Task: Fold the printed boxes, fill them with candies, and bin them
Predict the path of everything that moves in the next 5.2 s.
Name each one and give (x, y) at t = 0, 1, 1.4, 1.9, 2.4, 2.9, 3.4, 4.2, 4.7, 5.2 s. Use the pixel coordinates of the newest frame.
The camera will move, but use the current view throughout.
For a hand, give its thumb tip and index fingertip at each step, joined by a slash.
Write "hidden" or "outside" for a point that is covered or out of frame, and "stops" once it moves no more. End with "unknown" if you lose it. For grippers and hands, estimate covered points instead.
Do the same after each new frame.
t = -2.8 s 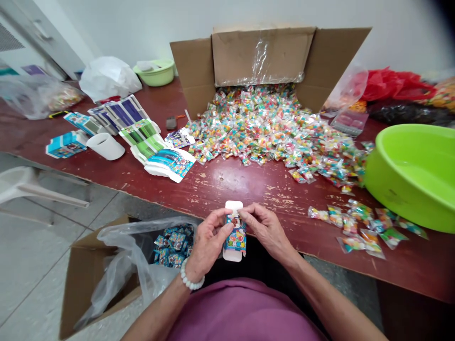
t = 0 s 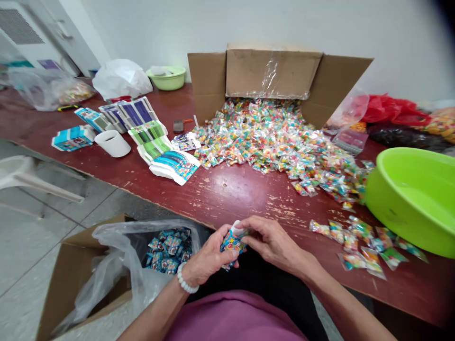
blue printed candy box: (232, 246) (227, 247) (229, 246) (212, 242) hidden hidden hidden hidden hidden hidden
blue printed candy box: (180, 165) (180, 165) (180, 165) (180, 165) (177, 164) (206, 190) (234, 248) (238, 226) (239, 236) (233, 238)
small wrapped candy: hidden hidden hidden hidden (256, 170) (263, 180) stops
left hand: (245, 251)/(243, 238) (223, 218)/(235, 220) (225, 219)/(239, 218) (212, 223)/(219, 219) (182, 179)/(168, 174) (201, 199)/(195, 198) (241, 266)/(256, 254) (241, 229)/(228, 212) (240, 225)/(239, 221) (228, 214)/(245, 226)
right hand: (243, 237)/(237, 232) (233, 230)/(235, 232) (230, 230)/(234, 232) (222, 239)/(220, 225) (254, 181)/(258, 172) (254, 194)/(254, 186) (236, 221)/(230, 220) (242, 216)/(244, 210) (245, 216)/(246, 214) (242, 220)/(241, 226)

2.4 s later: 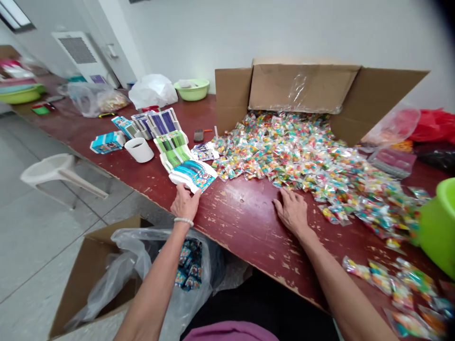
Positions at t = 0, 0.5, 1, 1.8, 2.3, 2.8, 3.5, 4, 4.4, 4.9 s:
blue printed candy box: (198, 175) (226, 207) (266, 296) (265, 262) (267, 276) (260, 276) (260, 276) (270, 309) (228, 330) (258, 278)
small wrapped candy: (279, 188) (290, 202) (294, 208) (294, 208) (294, 208) (294, 208) (294, 208) (290, 204) (285, 215) (264, 258)
left hand: (200, 190)/(187, 183) (219, 215)/(212, 212) (269, 315)/(283, 296) (265, 260)/(249, 235) (264, 256)/(262, 249) (250, 239)/(267, 254) (250, 242)/(263, 240) (275, 304)/(271, 289) outside/(224, 318) (265, 284)/(263, 264)
right hand: (275, 199)/(280, 189) (277, 215)/(277, 206) (261, 253)/(253, 248) (268, 246)/(268, 237) (271, 247)/(270, 242) (267, 250)/(265, 256) (264, 253)/(263, 262) (288, 205)/(290, 198) (280, 210)/(285, 212) (262, 252)/(262, 251)

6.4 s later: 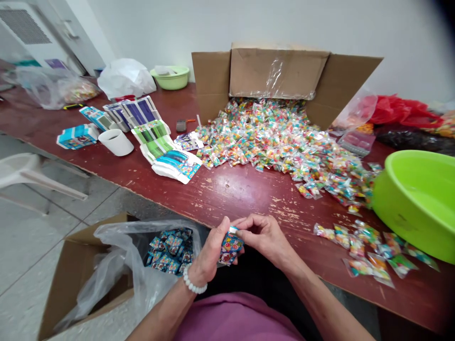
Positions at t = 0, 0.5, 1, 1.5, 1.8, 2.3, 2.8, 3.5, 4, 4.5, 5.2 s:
blue printed candy box: (230, 246) (205, 235) hidden hidden hidden hidden hidden hidden hidden hidden hidden
blue printed candy box: (182, 164) (182, 164) (182, 160) (185, 165) (228, 201) (236, 267) outside (252, 265) (251, 296) (248, 278) (241, 270)
handful of wrapped candies: hidden hidden (269, 166) (257, 187) stops
left hand: (228, 219)/(244, 224) (203, 227)/(210, 227) (188, 175)/(178, 169) (190, 181)/(184, 173) (221, 211)/(218, 215) (243, 280)/(261, 273) outside/(269, 325) (255, 256)/(241, 223) (256, 261)/(252, 246) (241, 232)/(262, 260) (242, 231)/(254, 230)
right hand: (235, 231)/(237, 235) (242, 212)/(240, 204) (259, 169)/(262, 157) (259, 194)/(261, 183) (250, 198)/(251, 186) (238, 233)/(236, 235) (241, 324)/(233, 275) (262, 250)/(261, 223) (261, 255)/(259, 238) (254, 244)/(253, 243) (248, 247)/(244, 248)

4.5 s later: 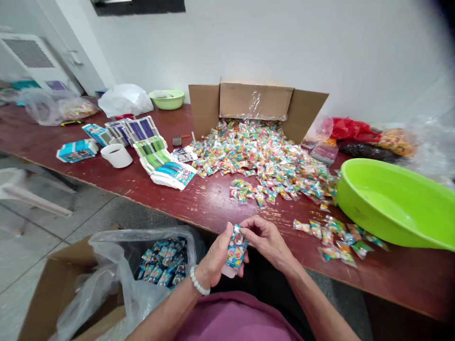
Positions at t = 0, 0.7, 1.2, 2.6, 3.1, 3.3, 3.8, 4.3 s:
blue printed candy box: (235, 251) (230, 247) (227, 272) (227, 244) (226, 256) (226, 257) (215, 255) hidden
left hand: (230, 222)/(248, 246) (231, 222)/(242, 224) (231, 279)/(234, 254) (232, 229)/(237, 232) (232, 234)/(240, 234) (230, 232)/(246, 237) (221, 238)/(229, 233) (178, 193)/(175, 198)
right hand: (240, 230)/(240, 232) (236, 233)/(233, 235) (260, 202)/(263, 202) (236, 235)/(233, 232) (238, 244)/(236, 243) (236, 245)/(234, 247) (217, 258)/(217, 244) (238, 227)/(239, 220)

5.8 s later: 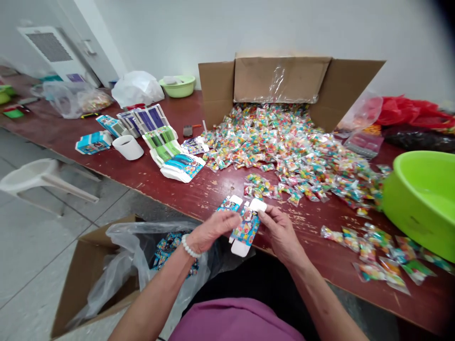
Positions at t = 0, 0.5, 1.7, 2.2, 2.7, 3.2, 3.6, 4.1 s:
blue printed candy box: (247, 227) (247, 238) (251, 242) (252, 248) (252, 257) (246, 245) (244, 248) (229, 303)
left hand: (242, 220)/(245, 222) (266, 259)/(262, 249) (253, 234)/(242, 215) (252, 236)/(252, 230) (250, 229)/(257, 232) (241, 220)/(254, 218) (245, 225)/(253, 223) (228, 315)/(234, 292)
right hand: (259, 212)/(255, 209) (246, 235)/(239, 220) (257, 230)/(263, 224) (258, 229)/(261, 233) (261, 231)/(259, 234) (254, 224)/(258, 231) (251, 227)/(248, 228) (297, 197)/(295, 198)

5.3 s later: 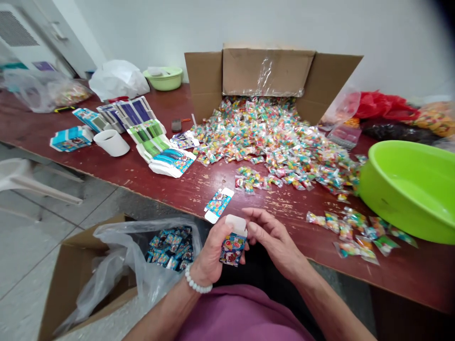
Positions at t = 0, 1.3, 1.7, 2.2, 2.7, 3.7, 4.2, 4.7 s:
blue printed candy box: (233, 244) (205, 240) hidden hidden hidden hidden hidden hidden
blue printed candy box: (219, 204) (219, 204) (220, 202) (231, 228) (233, 231) (233, 225) (218, 216) (208, 206)
left hand: (234, 222)/(242, 227) (205, 222)/(214, 220) (219, 206)/(208, 201) (240, 241)/(240, 231) (255, 253)/(245, 247) (236, 215)/(234, 210) (217, 197)/(229, 200) (202, 189)/(215, 195)
right hand: (248, 223)/(242, 214) (235, 238)/(236, 218) (244, 214)/(244, 209) (239, 207)/(237, 210) (223, 239)/(226, 224) (240, 208)/(244, 212) (224, 198)/(228, 196) (207, 196)/(209, 193)

